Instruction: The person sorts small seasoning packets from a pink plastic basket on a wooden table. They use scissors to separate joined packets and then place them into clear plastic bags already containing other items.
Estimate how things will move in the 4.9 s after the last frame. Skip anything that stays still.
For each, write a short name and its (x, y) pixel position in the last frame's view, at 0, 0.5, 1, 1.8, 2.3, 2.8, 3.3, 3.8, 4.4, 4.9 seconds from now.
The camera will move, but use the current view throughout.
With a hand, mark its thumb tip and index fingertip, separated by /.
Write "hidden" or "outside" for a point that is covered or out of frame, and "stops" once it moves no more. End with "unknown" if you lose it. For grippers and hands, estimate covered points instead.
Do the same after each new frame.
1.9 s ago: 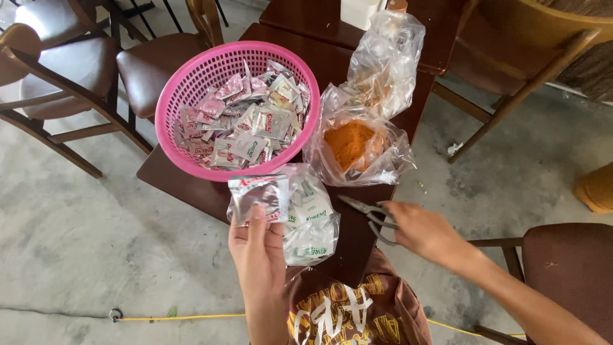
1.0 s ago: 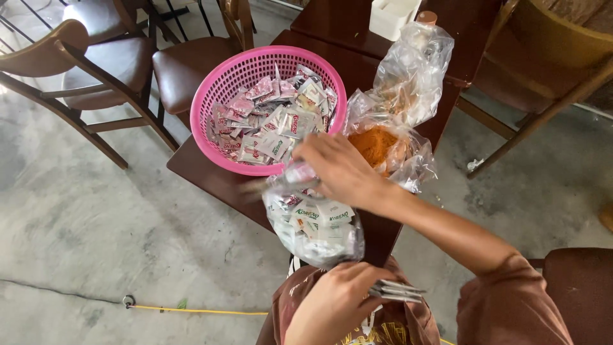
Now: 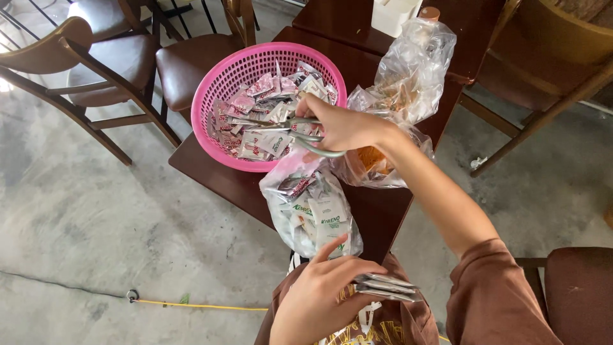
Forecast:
grey-handled scissors: (289, 128) (358, 179) (368, 225) (359, 218) (347, 217) (340, 212) (340, 207) (341, 205) (382, 199) (374, 207)
stack of silver seasoning packets: (385, 287) (294, 213) (303, 202) (308, 206) (304, 206) (308, 209) (311, 210) (311, 211) (284, 210) (293, 205)
left hand: (372, 296)/(377, 270) (292, 216)/(293, 212) (301, 210)/(296, 206) (310, 210)/(308, 198) (309, 209)/(311, 203) (311, 210)/(314, 205) (311, 212)/(313, 209) (310, 213)/(313, 208) (292, 216)/(292, 206) (302, 212)/(298, 199)
right hand: (304, 158)/(300, 119) (354, 200)/(360, 180) (366, 247)/(355, 210) (356, 242)/(391, 229) (341, 239)/(368, 223) (332, 230)/(346, 223) (330, 217)/(353, 220) (332, 212)/(366, 225) (371, 209)/(401, 216) (381, 221)/(391, 199)

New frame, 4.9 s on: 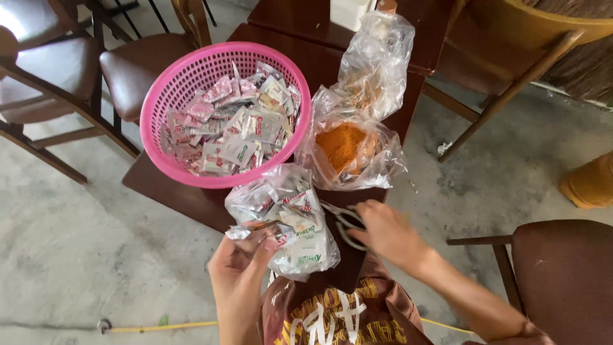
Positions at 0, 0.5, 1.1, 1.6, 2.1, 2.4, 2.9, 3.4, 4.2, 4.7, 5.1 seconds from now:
grey-handled scissors: (347, 220) (343, 215) (339, 209) stops
stack of silver seasoning packets: (259, 235) (325, 223) (354, 136) (361, 143) (354, 142) (354, 141) (346, 134) (352, 131) stops
left hand: (268, 242)/(263, 228) (325, 228)/(317, 216) (366, 150)/(350, 125) (349, 174)/(346, 121) (340, 153)/(341, 137) (337, 154)/(340, 139) (325, 139)/(329, 138) (332, 134)/(337, 129) (348, 122)/(341, 107) (347, 118)/(336, 105) (348, 119)/(335, 109)
right hand: (354, 236)/(363, 213) (355, 223)/(340, 204) (381, 142)/(381, 140) (380, 140)/(377, 140) (367, 142)/(366, 141) (365, 139)/(362, 140) (360, 134)/(357, 132) (364, 137)/(363, 128) (367, 137)/(365, 130) (364, 138)/(362, 130) (364, 138)/(360, 126)

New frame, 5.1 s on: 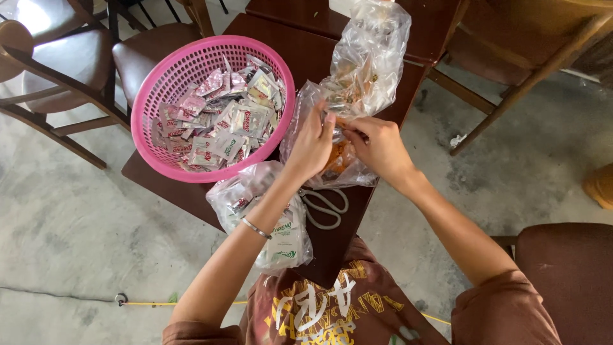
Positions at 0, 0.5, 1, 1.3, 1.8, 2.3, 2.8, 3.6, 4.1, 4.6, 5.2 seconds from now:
stack of silver seasoning packets: (339, 127) (337, 127) (337, 136) (331, 136) (334, 130) (330, 134) stops
left hand: (332, 113)/(322, 100) (339, 126)/(323, 101) (333, 132)/(330, 127) (327, 133)/(324, 128) (327, 130)/(323, 126) (324, 134)/(325, 128) (325, 135)/(324, 129) stops
right hand: (348, 134)/(343, 121) (352, 133)/(349, 122) (354, 135)/(355, 130) (350, 137)/(350, 131) (345, 139)/(341, 121) (346, 141)/(342, 125) (346, 142)/(338, 119) (343, 141)/(338, 129) (336, 143)/(335, 131) (341, 139)/(344, 130) (344, 132)/(351, 126)

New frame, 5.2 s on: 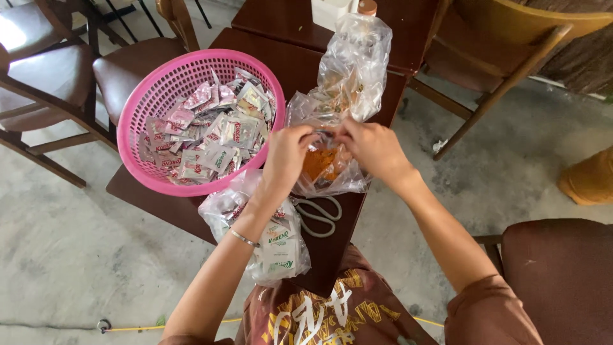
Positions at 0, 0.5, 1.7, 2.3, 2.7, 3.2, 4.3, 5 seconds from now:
left hand: (318, 138)/(315, 134) (316, 136)/(312, 134) (327, 149)/(320, 113) (321, 142)/(316, 117) (313, 138)/(309, 132) (313, 138)/(314, 129) stops
right hand: (338, 138)/(344, 132) (338, 136)/(343, 130) (338, 139)/(339, 132) (338, 139)/(338, 133) (339, 137)/(340, 131) (327, 148)/(326, 129) (335, 141)/(328, 130) (337, 137)/(331, 124)

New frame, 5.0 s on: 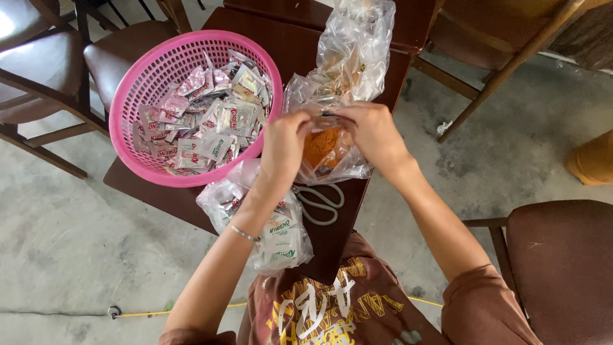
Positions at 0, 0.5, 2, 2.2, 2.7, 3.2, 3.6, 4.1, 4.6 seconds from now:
left hand: (312, 126)/(315, 118) (310, 119)/(313, 116) (322, 131)/(315, 111) (319, 128)/(313, 110) (319, 128)/(316, 122) (322, 133)/(317, 119) (325, 132)/(322, 108) (326, 134)/(324, 112) (326, 130)/(322, 113)

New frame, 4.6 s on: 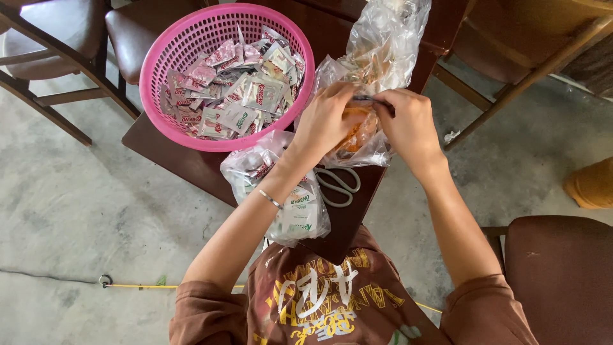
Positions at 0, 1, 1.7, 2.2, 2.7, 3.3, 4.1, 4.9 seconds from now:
stack of silver seasoning packets: (362, 102) (274, 188) (265, 172) hidden hidden hidden hidden hidden
small bunch of silver seasoning packets with red print: hidden (254, 103) (254, 103) (250, 93) (229, 54) (217, 90) (230, 139) (291, 93)
left hand: (358, 112)/(356, 94) (270, 175)/(266, 127) (238, 164)/(249, 136) (214, 132)/(212, 118) (228, 82)/(216, 66) (215, 112)/(218, 113) (222, 125)/(233, 118) (204, 89)/(221, 75)
right hand: (375, 104)/(375, 97) (309, 194)/(298, 181) (291, 190)/(274, 177) (254, 101)/(266, 72) (241, 70)/(247, 52) (259, 104)/(251, 88) (272, 127)/(274, 132) (339, 83)/(340, 93)

